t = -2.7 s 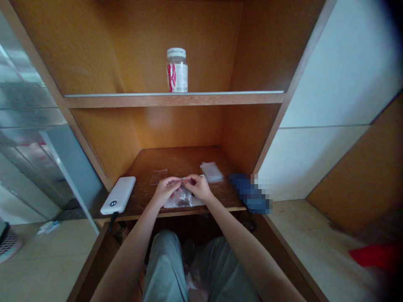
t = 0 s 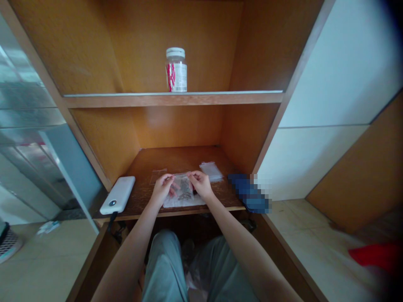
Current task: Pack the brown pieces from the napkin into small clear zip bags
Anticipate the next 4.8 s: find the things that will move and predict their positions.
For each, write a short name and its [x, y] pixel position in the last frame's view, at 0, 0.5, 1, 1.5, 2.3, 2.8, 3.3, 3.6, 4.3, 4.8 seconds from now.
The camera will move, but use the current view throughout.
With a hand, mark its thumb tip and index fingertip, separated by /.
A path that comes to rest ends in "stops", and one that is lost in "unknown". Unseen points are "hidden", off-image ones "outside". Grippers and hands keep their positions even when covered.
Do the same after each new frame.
small clear zip bag: [181, 187] [182, 186] [169, 169] [164, 171] [158, 174] stops
left hand: [176, 177]/[176, 178] [175, 175]/[176, 177] [161, 161]/[162, 163] unknown
right hand: [188, 174]/[188, 179] [189, 174]/[188, 178] [191, 174]/[189, 176] [191, 174]/[189, 176] [191, 174]/[189, 176] [191, 174]/[188, 176] [192, 174]/[188, 176] [197, 170]/[196, 169] [205, 171]/[211, 166] [207, 170]/[211, 168]

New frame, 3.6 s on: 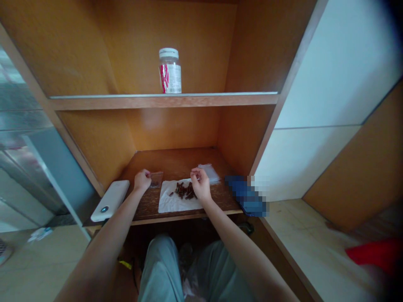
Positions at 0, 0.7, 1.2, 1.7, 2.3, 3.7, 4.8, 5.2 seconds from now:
small clear zip bag: hidden [204, 169] [204, 167] [204, 168] [209, 162] [164, 191] [162, 195] [163, 195]
left hand: [148, 177]/[151, 175] [147, 178]/[152, 175] [148, 176]/[152, 175] [149, 177]/[148, 174] [155, 186]/[153, 183] [158, 194]/[160, 194] [161, 193]/[162, 193] [163, 190]/[163, 192]
right hand: [194, 174]/[192, 172] [202, 174]/[208, 168] [204, 173]/[208, 171] [206, 172]/[209, 171] [210, 170]/[209, 169] [168, 181]/[168, 189] [165, 190]/[162, 194] [165, 191]/[162, 195]

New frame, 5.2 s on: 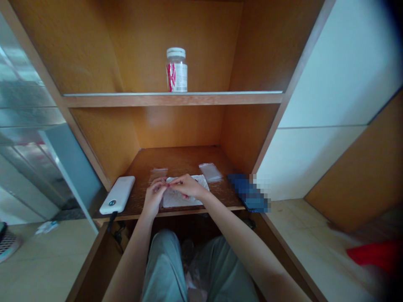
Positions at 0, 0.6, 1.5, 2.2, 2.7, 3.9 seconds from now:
left hand: [168, 186]/[168, 187] [166, 187]/[167, 190] [164, 187]/[165, 191] [169, 190]/[169, 177] [180, 194]/[175, 177] [175, 188]/[169, 175]
right hand: [170, 186]/[167, 190] [170, 186]/[170, 189] [173, 181]/[172, 180] [175, 190]/[169, 181] [180, 189]/[175, 182] [191, 192]/[189, 194]

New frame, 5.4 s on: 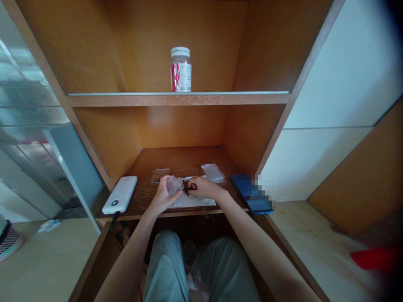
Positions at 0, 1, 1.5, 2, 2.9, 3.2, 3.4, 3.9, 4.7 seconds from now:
right hand: [190, 192]/[189, 191] [190, 192]/[187, 193] [178, 181]/[176, 180] [186, 189]/[189, 190] [182, 181]/[181, 181] [178, 183]/[177, 183] [177, 181]/[178, 186] [185, 192]/[183, 192] [183, 178]/[182, 180]

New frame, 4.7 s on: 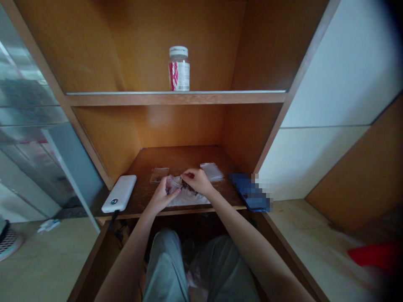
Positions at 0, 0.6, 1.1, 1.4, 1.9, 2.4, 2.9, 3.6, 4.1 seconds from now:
right hand: [182, 177]/[181, 179] [180, 176]/[178, 178] [184, 186]/[185, 185] [184, 185]/[185, 186] [184, 181]/[187, 183] [187, 177]/[188, 181] [181, 175]/[181, 180] [185, 181]/[184, 184] [186, 187]/[185, 187]

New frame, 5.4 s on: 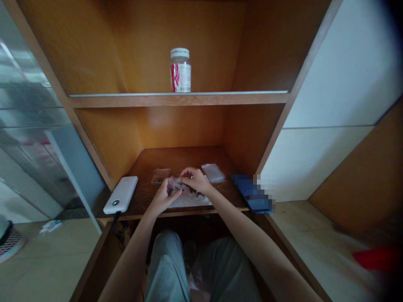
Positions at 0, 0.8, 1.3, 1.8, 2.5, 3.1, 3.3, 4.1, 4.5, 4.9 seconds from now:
small clear zip bag: [175, 186] [174, 187] [178, 189] [185, 174] [186, 178] [187, 181] [186, 182] [185, 185] stops
left hand: [180, 191]/[176, 182] [180, 191]/[174, 179] [173, 182]/[173, 181] [180, 167]/[180, 169] [182, 171]/[182, 173] [182, 172]/[182, 176] [184, 173]/[183, 176] stops
right hand: [181, 179]/[180, 178] [178, 184]/[177, 187] [184, 179]/[183, 182] [189, 168]/[187, 170] [193, 170]/[192, 172] [192, 170]/[193, 175] [191, 171]/[191, 175] [188, 176]/[188, 178] stops

